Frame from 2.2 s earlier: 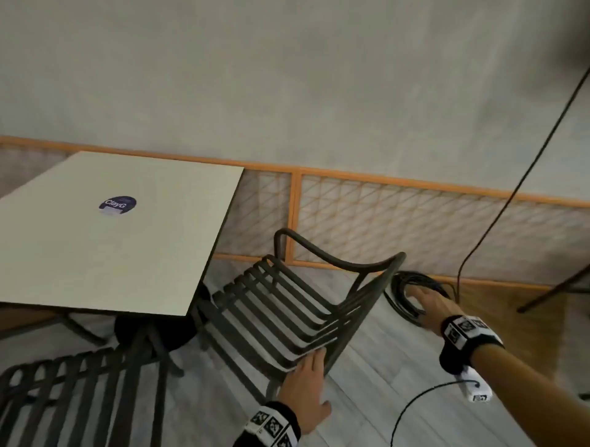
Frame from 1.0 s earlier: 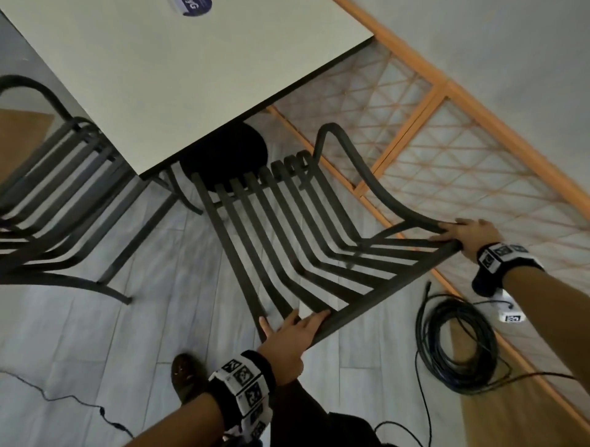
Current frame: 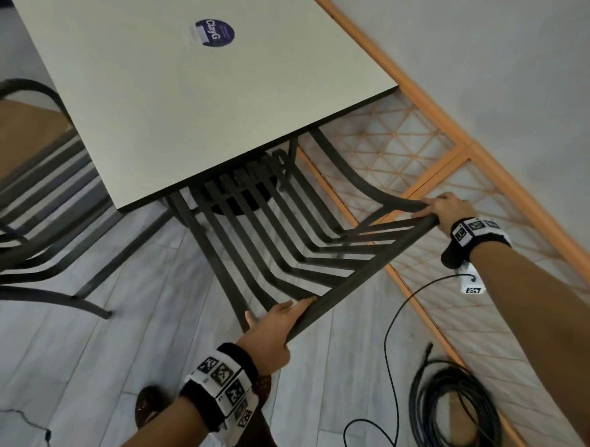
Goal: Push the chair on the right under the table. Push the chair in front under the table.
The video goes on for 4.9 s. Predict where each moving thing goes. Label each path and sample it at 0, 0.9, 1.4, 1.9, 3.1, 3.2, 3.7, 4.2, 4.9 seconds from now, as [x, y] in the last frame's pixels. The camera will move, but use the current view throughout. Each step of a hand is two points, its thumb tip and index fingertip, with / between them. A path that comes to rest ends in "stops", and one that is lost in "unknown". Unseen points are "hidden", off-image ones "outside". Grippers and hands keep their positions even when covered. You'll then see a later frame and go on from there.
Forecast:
dark slatted armchair: [300, 256] [294, 234] [283, 240] stops
dark slatted armchair: [41, 217] [41, 217] [41, 217] [41, 217] outside outside outside outside outside
left hand: [279, 342]/[313, 293] [286, 298]/[302, 264] unknown
right hand: [423, 221]/[413, 216] [435, 199]/[426, 168] unknown

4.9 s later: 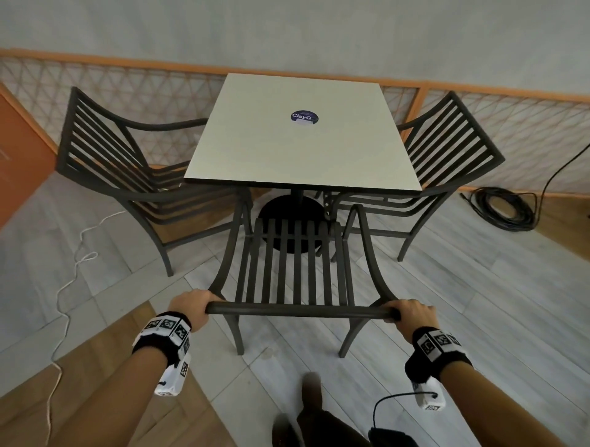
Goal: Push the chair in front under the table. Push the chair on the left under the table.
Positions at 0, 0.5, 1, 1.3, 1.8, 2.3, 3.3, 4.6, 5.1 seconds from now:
dark slatted armchair: [295, 281] [293, 283] [256, 246] stops
dark slatted armchair: [149, 177] [149, 177] [149, 177] [149, 177] [149, 177] [149, 177] [129, 150] [140, 120] [145, 109]
right hand: [394, 314]/[380, 311] [361, 317]/[353, 314] unknown

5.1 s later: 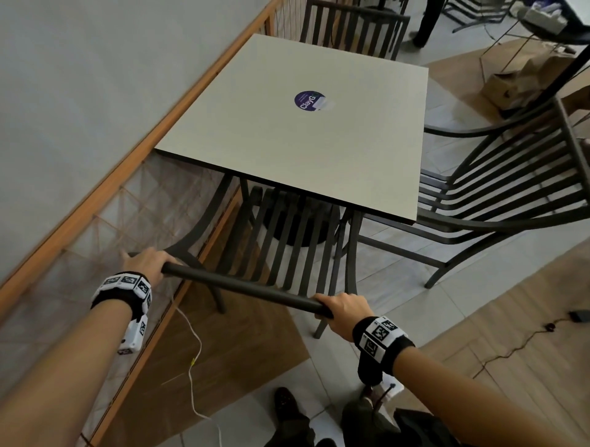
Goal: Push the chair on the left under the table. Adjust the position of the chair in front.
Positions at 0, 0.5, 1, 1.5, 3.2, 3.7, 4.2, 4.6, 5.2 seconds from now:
dark slatted armchair: [466, 194] [466, 194] [466, 194] [466, 194] [466, 194] [466, 194] [493, 182] [472, 191] [459, 201]
dark slatted armchair: [272, 253] [296, 265] [295, 261] [281, 257] [287, 260] stops
left hand: [164, 271]/[179, 275] [236, 288]/[201, 266] [363, 302]/[309, 309] [325, 295]/[285, 295] unknown
right hand: [319, 310]/[311, 301] [360, 269]/[352, 255] [362, 265]/[343, 255] [366, 271]/[340, 263] unknown

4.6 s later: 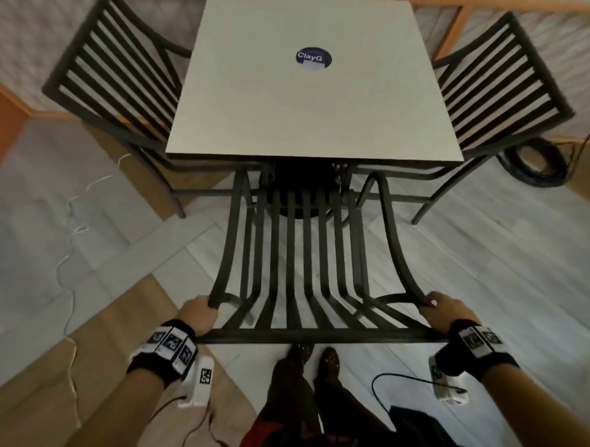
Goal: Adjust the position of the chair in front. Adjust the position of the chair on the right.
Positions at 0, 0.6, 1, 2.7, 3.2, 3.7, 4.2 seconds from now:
dark slatted armchair: [466, 124] [466, 124] [466, 124] [466, 124] [466, 124] [474, 115] [462, 111]
dark slatted armchair: [304, 281] [301, 284] [298, 280] [269, 276] stops
left hand: [213, 313]/[214, 315] [206, 326]/[204, 322] [202, 319]/[201, 318] outside [537, 164]/[525, 163] [448, 166]/[440, 149] [419, 166]/[423, 151]
right hand: [423, 308]/[424, 306] [427, 316]/[432, 318] [422, 310]/[427, 312] unknown

